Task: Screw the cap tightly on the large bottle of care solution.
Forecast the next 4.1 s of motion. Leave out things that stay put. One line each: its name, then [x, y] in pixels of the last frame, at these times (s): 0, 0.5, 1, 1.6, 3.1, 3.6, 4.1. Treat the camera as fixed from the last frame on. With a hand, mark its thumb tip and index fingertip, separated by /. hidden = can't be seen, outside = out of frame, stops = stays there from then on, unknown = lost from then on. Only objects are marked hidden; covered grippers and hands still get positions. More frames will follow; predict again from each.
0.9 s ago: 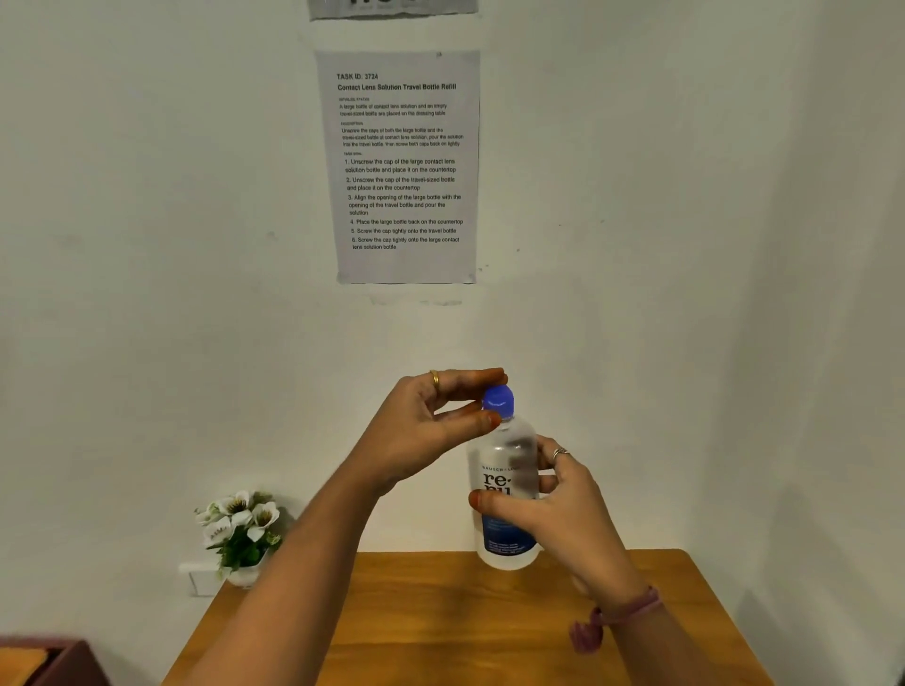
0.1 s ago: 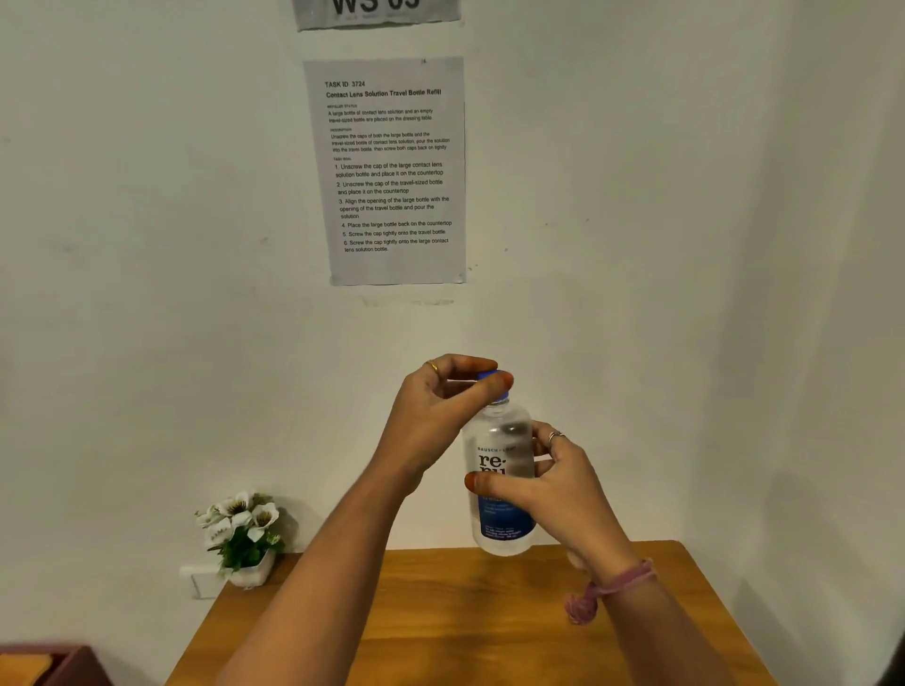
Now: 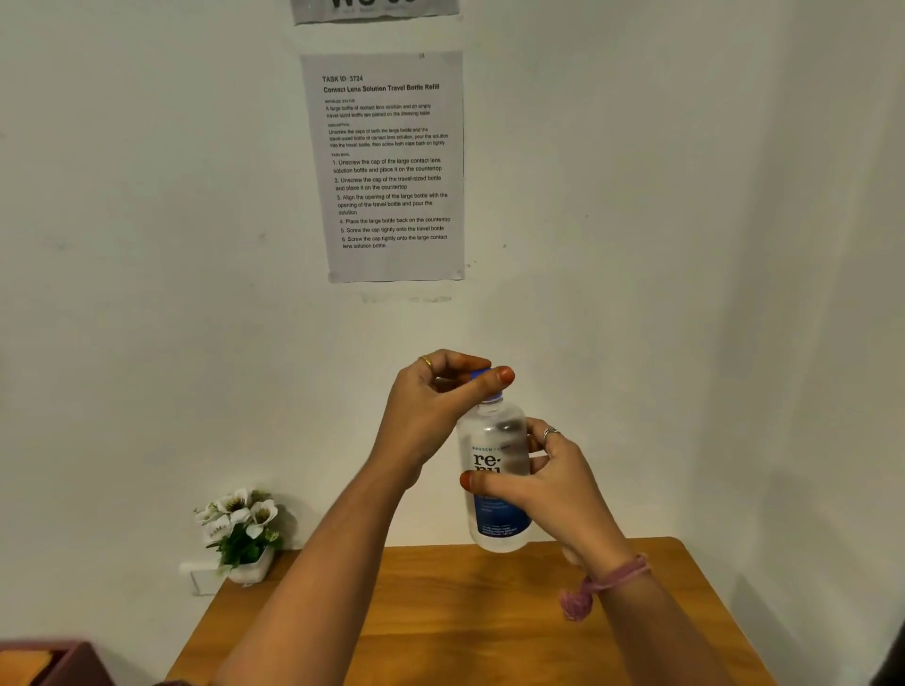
large clear contact lens solution bottle: [495, 472] [492, 470] [489, 470] [491, 477] [451, 628] outside outside
blue cap of the large bottle: [486, 383] [488, 384] [488, 383] [489, 397] [456, 582] [452, 659] [452, 672]
left hand: [505, 373]/[492, 363] [482, 364]/[500, 362] [481, 365]/[502, 360] [481, 378]/[508, 375] [454, 649]/[441, 589] outside/[433, 657] outside/[435, 668]
right hand: [466, 475]/[499, 423] [465, 472]/[493, 421] [464, 471]/[492, 422] [466, 482]/[494, 433] [431, 662]/[457, 606] outside/[452, 677] outside

